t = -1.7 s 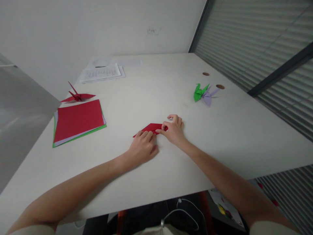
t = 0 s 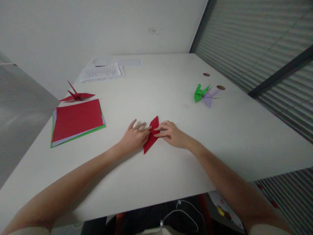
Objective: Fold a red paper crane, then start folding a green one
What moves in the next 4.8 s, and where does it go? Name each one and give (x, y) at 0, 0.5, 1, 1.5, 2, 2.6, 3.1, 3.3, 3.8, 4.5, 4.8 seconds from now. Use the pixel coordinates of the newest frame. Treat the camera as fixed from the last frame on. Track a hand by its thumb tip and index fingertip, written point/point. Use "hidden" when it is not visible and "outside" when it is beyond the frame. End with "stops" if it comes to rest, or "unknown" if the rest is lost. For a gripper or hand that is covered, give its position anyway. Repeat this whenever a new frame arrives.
left hand: (147, 135)/(150, 135) (143, 136)/(151, 135) (147, 136)/(151, 134) (155, 142)/(155, 136) (153, 137)/(151, 138) (152, 135)/(148, 137) stops
right hand: (163, 135)/(152, 137) (164, 135)/(152, 137) (162, 136)/(152, 137) (157, 140)/(153, 136) (156, 138)/(154, 137) (155, 133)/(157, 133) (155, 132)/(158, 134) stops

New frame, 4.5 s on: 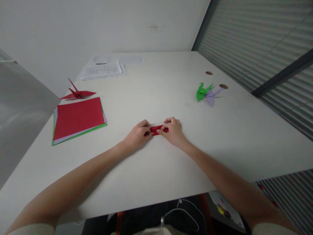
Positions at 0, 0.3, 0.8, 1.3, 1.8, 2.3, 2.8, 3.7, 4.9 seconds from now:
left hand: (153, 133)/(150, 137) (152, 133)/(150, 137) (152, 132)/(149, 136) (153, 132)/(149, 137) (150, 134)/(150, 132) (150, 134)/(150, 135) (153, 137)/(150, 137) (156, 144)/(156, 136) (152, 142)/(155, 136)
right hand: (157, 129)/(160, 132) (157, 129)/(160, 133) (157, 130)/(161, 133) (157, 129)/(161, 133) (157, 131)/(161, 133) (156, 130)/(161, 133) (157, 130)/(161, 133) (156, 130)/(161, 133) (160, 130)/(166, 126)

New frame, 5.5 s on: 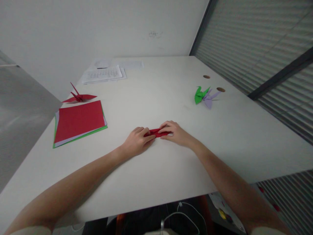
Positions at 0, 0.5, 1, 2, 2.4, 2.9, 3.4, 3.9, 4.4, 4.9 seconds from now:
partly folded red origami paper: (156, 133) (156, 134) (156, 134) (159, 120) (153, 128) (155, 131) (157, 137) (158, 131) (153, 127) (154, 127)
left hand: (154, 140)/(156, 137) (153, 142)/(155, 139) (155, 141)/(156, 138) (143, 118)/(130, 101) (153, 128)/(152, 129) (156, 131)/(155, 132) (158, 134)/(152, 138) (155, 131)/(153, 132) (154, 127)/(148, 130) (154, 129)/(153, 129)
right hand: (160, 137)/(157, 134) (159, 138)/(156, 135) (158, 136)/(156, 135) (166, 121)/(166, 123) (156, 130)/(158, 132) (157, 131)/(161, 135) (157, 133)/(164, 139) (158, 128)/(162, 135) (155, 131)/(155, 129) (155, 131)/(156, 130)

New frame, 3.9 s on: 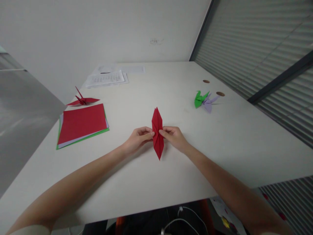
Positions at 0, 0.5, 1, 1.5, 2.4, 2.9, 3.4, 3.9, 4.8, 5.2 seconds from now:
partly folded red origami paper: (158, 134) (154, 129) (154, 129) (154, 130) (156, 125) (156, 126) (158, 128) stops
left hand: (155, 133)/(154, 134) (154, 130)/(149, 133) (155, 132)/(154, 132) (154, 130)/(153, 130) (155, 124)/(155, 125) (156, 125)/(154, 124) (157, 127)/(158, 129) (158, 127)/(158, 129) (158, 127)/(156, 129) (158, 128)/(155, 129)
right hand: (159, 131)/(162, 138) (155, 133)/(155, 132) (155, 133)/(156, 132) (153, 134)/(154, 131) (159, 127)/(157, 127) stops

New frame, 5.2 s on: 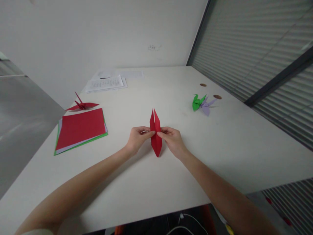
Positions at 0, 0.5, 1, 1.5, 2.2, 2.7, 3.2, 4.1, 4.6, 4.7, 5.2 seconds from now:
partly folded red origami paper: (156, 133) (156, 134) (157, 133) (159, 136) (157, 137) (157, 138) (156, 139) (157, 142) (157, 142) (157, 142) (156, 145)
right hand: (157, 133)/(157, 130) (156, 133)/(157, 133) (159, 132)/(164, 127) (158, 132)/(159, 130) (158, 132)/(162, 133) (158, 131)/(161, 134) (158, 132)/(161, 135) (158, 133)/(162, 136) (156, 133)/(156, 135) (156, 133)/(154, 136) (153, 137)/(155, 140)

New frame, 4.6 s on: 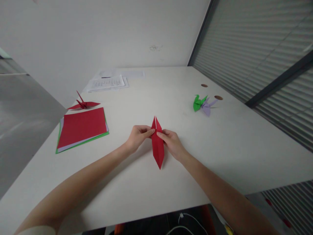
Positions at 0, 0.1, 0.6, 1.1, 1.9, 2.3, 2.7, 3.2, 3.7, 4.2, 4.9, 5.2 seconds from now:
partly folded red origami paper: (157, 142) (157, 142) (156, 145) (156, 146) (162, 138) (162, 139) (162, 138) (159, 142) (159, 144) (160, 145) (160, 149) (158, 140)
left hand: (157, 130)/(156, 133) (157, 129)/(157, 133) (156, 130)/(157, 131) (154, 125)/(154, 128) (159, 131)/(157, 127) (165, 142)/(164, 148) (166, 141)/(167, 145) (165, 140)/(166, 145) (164, 141)/(165, 146) (165, 142)/(166, 147) (167, 147)/(166, 152) (163, 138)/(164, 143)
right hand: (157, 133)/(157, 135) (156, 133)/(155, 136) (153, 137)/(155, 140) (151, 140)/(152, 144) (159, 130)/(158, 132) (160, 129)/(160, 134) (161, 128)/(163, 138) (158, 132)/(160, 139) (159, 131)/(161, 139) (161, 129)/(162, 137) (168, 122)/(163, 129) (159, 130)/(159, 134)

